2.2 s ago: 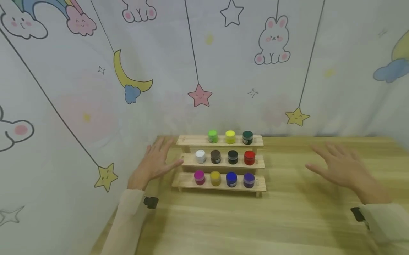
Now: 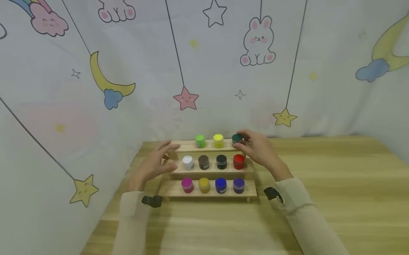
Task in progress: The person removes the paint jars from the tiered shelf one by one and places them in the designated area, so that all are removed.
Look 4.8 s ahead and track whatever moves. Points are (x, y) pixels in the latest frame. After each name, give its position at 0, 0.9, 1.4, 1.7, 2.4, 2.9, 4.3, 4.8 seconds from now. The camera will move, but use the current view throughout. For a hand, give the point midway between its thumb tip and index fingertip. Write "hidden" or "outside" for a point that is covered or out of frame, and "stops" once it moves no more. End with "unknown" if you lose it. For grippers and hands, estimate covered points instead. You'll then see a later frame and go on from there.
dark green paint jar: (237, 140) (261, 134) (265, 144) (265, 149) (264, 158) (264, 160) stops
right hand: (231, 139) (254, 134) (258, 144) (258, 149) (258, 158) (258, 161) (249, 138) (229, 138)

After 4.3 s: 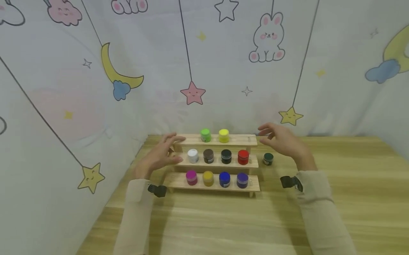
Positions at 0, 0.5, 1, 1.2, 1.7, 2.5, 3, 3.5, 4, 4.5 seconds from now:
bright yellow paint jar: (224, 135) (224, 135) (224, 135) (224, 135) (223, 135) (236, 133) (251, 134) (277, 140) (284, 145) (284, 149)
right hand: (254, 134) (235, 134) (223, 134) (222, 134) (220, 134) (231, 132) (247, 133) (271, 139) (279, 144) (279, 150)

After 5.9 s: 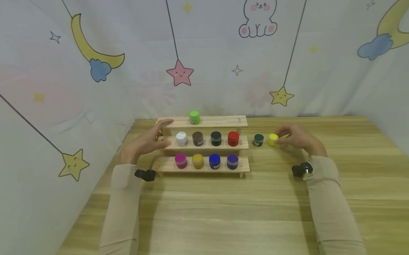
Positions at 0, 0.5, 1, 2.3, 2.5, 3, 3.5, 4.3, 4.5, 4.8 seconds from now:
right hand: (269, 138) (270, 135) (268, 126) (234, 113) (228, 112) (212, 115) (199, 115) (191, 119) stops

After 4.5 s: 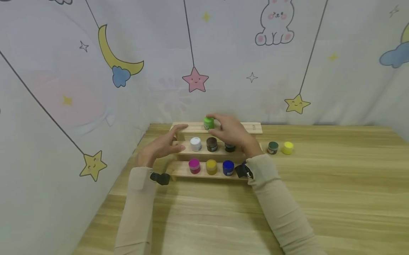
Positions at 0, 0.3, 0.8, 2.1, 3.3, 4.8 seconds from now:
light green paint jar: (209, 123) (209, 123) (210, 123) (228, 120) (265, 117) (296, 119)
right hand: (204, 124) (204, 125) (205, 125) (222, 118) (260, 116) (289, 117)

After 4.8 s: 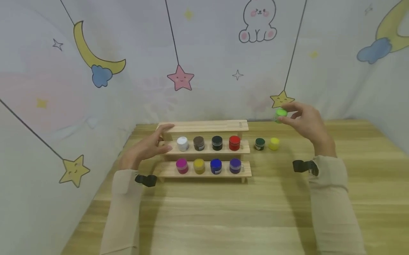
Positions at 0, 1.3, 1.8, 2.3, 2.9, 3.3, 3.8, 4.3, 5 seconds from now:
light green paint jar: (281, 115) (288, 128) (286, 133) (286, 141) stops
right hand: (274, 114) (279, 127) (279, 132) (279, 139) (279, 140) (280, 137) (281, 126) (276, 119) (259, 121)

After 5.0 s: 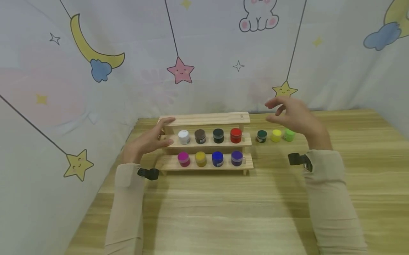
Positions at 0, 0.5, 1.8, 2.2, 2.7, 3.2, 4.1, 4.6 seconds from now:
red paint jar: (236, 135) (236, 135) (235, 134) (236, 135) (241, 135) (249, 134) (258, 137) (261, 141)
right hand: (261, 114) (256, 115) (230, 135) (230, 136) (234, 135) (243, 134) (253, 138) (257, 141)

